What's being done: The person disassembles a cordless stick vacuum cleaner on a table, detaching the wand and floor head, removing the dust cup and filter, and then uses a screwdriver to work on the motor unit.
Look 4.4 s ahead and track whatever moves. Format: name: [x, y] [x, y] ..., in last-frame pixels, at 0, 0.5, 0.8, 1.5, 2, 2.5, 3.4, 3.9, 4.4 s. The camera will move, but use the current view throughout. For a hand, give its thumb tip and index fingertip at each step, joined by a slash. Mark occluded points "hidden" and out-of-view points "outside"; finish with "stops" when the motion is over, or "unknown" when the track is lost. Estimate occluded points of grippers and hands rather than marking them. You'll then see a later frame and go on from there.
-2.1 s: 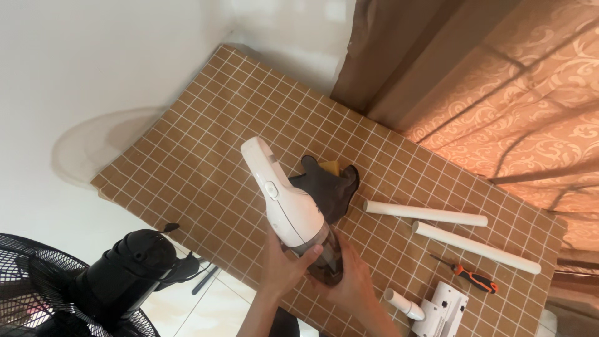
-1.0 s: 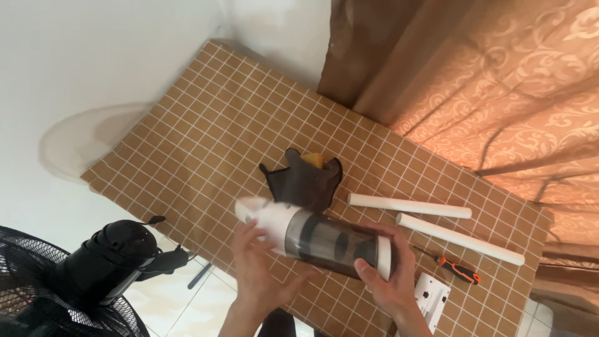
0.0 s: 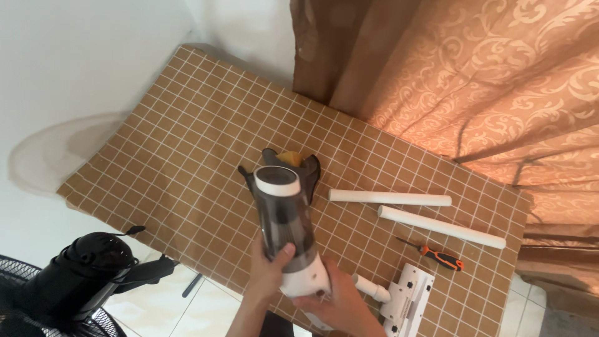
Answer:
white vacuum motor unit with handle: [308, 286] [295, 309] [288, 308] [276, 312] [266, 316] [278, 312] [308, 304] [304, 297] [304, 293]
translucent gray dust cup with white rim: [285, 221] [265, 241] [258, 246] [243, 260] [228, 265] [239, 261] [281, 247] [272, 240] [271, 239]
pleated cone filter with black rim: [291, 242] [272, 258] [266, 262] [253, 276] [239, 279] [251, 275] [291, 265] [282, 256] [282, 256]
left hand: [291, 246]/[271, 226] [256, 270]/[286, 227] [252, 272]/[269, 229] [223, 274]/[255, 221] [215, 281]/[233, 235] [228, 276]/[244, 227] [282, 262]/[286, 229] [269, 251]/[273, 217] [278, 252]/[277, 213]
right hand: [294, 302]/[308, 261] [312, 322]/[291, 282] [288, 330]/[285, 279] [276, 322]/[268, 267] [272, 323]/[256, 266] [287, 320]/[273, 271] [329, 307]/[295, 253] [310, 304]/[312, 252] [293, 308]/[302, 251]

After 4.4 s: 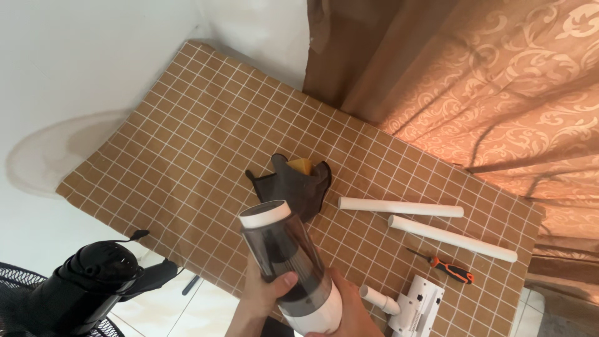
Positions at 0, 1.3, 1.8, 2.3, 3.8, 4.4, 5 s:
white vacuum motor unit with handle: [319, 315] [315, 307] [314, 311] [310, 312] [343, 258] [358, 252] [361, 247]
translucent gray dust cup with white rim: [285, 256] [278, 256] [273, 263] [274, 260] [263, 227] [285, 246] [286, 247]
pleated cone filter with black rim: [296, 275] [290, 273] [288, 278] [286, 275] [272, 243] [281, 255] [283, 257]
left hand: [295, 275]/[292, 229] [293, 270]/[282, 241] [283, 283]/[277, 237] [285, 276]/[278, 240] [278, 237]/[266, 215] [294, 261]/[266, 233] [294, 262]/[269, 232]
right hand: [306, 330]/[315, 266] [295, 323]/[313, 258] [294, 333]/[310, 265] [293, 330]/[311, 267] [327, 281]/[337, 231] [343, 267]/[359, 228] [346, 259]/[364, 233]

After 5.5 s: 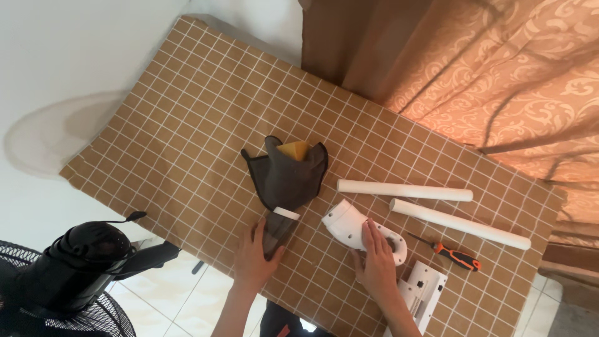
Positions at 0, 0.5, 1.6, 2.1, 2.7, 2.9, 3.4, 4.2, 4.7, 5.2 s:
translucent gray dust cup with white rim: [279, 230] [288, 230] [287, 235] [283, 235] [288, 235] [294, 239] [314, 241] [326, 240] [315, 238] [294, 242]
pleated cone filter with black rim: [274, 241] [285, 240] [283, 246] [278, 247] [284, 247] [292, 251] [326, 252] [342, 255] [345, 263] [361, 236]
left hand: [282, 247]/[262, 216] [297, 247]/[270, 216] [293, 257]/[268, 226] [289, 258]/[265, 225] [294, 256]/[268, 224] [299, 253]/[274, 234] [321, 255]/[317, 237] [332, 254]/[319, 233] [320, 242]/[319, 229] [314, 258]/[277, 227]
right hand: [352, 248]/[366, 220] [360, 242]/[369, 213] [380, 264]/[386, 261] [375, 275]/[376, 271] [399, 262]/[407, 248] [414, 257]/[421, 244] [344, 284]/[341, 274] [348, 275]/[345, 263] [335, 285]/[353, 273] [366, 248]/[371, 239]

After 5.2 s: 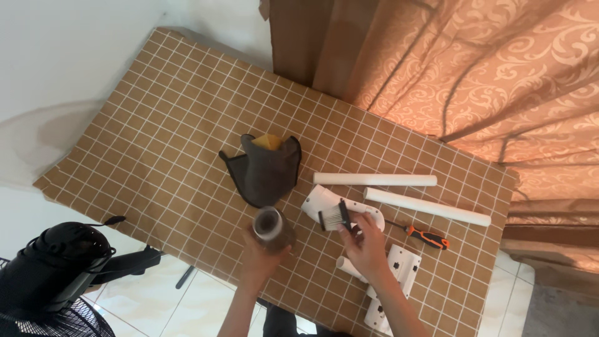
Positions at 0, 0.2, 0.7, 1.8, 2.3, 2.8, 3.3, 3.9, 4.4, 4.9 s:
translucent gray dust cup with white rim: [272, 230] [278, 240] [275, 241] [272, 235] [286, 234] [292, 232] [293, 230] [291, 230] [294, 233] [296, 237]
pleated cone filter with black rim: [334, 217] [332, 215] [321, 215] [323, 206] [366, 181] [367, 157] [362, 155] [373, 149] stops
white extension tube: [374, 179] [374, 179] [374, 179] [374, 179] [374, 179] [374, 179] [374, 179] [374, 179] [425, 176] [442, 195]
left hand: [292, 244]/[255, 218] [294, 252]/[262, 221] [279, 254]/[261, 217] [313, 245]/[305, 227] [300, 251]/[298, 221] [306, 245]/[294, 210] [307, 244]/[296, 207] [307, 244]/[294, 208] [308, 246]/[294, 210] [309, 249]/[294, 217]
right hand: [340, 228]/[343, 220] [336, 227]/[340, 217] [322, 238]/[319, 222] [321, 231]/[319, 212] [361, 197]/[365, 184] [357, 176]/[364, 154] [352, 173]/[359, 149] [366, 177]/[374, 144] [404, 180]/[403, 164] [420, 196]/[420, 181]

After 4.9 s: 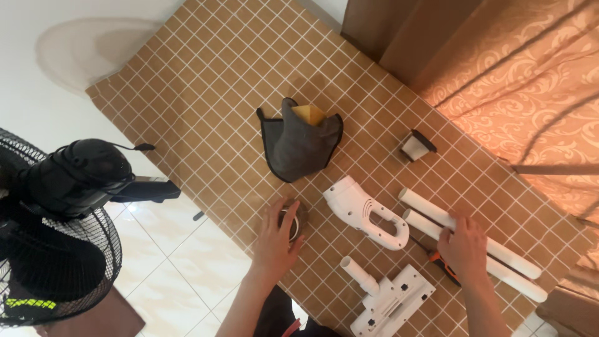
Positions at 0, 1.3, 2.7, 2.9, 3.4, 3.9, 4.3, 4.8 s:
translucent gray dust cup with white rim: [292, 223] [336, 220] [385, 221] [387, 218] [382, 208] stops
white extension tube: [470, 233] [511, 182] [510, 178] [510, 178] [510, 178] [513, 183] [498, 187] [500, 206]
white extension tube: [475, 256] [475, 256] [491, 235] [511, 211] [509, 193] [508, 205] [493, 208] [491, 220]
left hand: [301, 239]/[296, 202] [347, 248]/[355, 215] [400, 243]/[409, 208] [402, 239]/[409, 205] [398, 229]/[403, 195] [395, 229]/[402, 193] [393, 234]/[402, 198] [392, 239]/[405, 201]
right hand: [444, 223]/[451, 207] [485, 180]/[506, 164] [464, 226]/[469, 207] [485, 206]/[487, 186] [479, 183]/[492, 169] [473, 187]/[495, 172] [469, 193]/[497, 166] [462, 201]/[496, 183]

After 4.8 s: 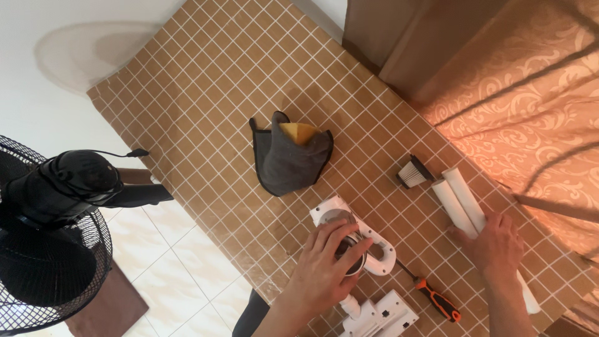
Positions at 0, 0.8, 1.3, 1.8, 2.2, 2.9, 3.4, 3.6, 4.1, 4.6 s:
translucent gray dust cup with white rim: [344, 246] [340, 241] [322, 232] [305, 233] [303, 244] [262, 257] [254, 284] [270, 266] [310, 239] [412, 237]
pleated cone filter with black rim: [413, 172] [413, 172] [410, 171] [403, 180] [392, 187] stops
left hand: [357, 275]/[370, 240] [352, 268]/[363, 234] [337, 255]/[338, 223] [319, 255]/[304, 219] [295, 253]/[271, 213] [235, 245]/[238, 228] [238, 299]/[234, 246] [246, 292]/[246, 242] [285, 260]/[297, 252] [307, 273]/[312, 254]
right hand: [448, 228]/[487, 212] [437, 228]/[474, 198] [417, 182]/[424, 162] [405, 189]/[411, 193] [373, 211]/[379, 209] [270, 289]/[306, 247] [237, 309]/[293, 282] [251, 293]/[296, 262] [290, 274]/[337, 243] [401, 254]/[449, 239]

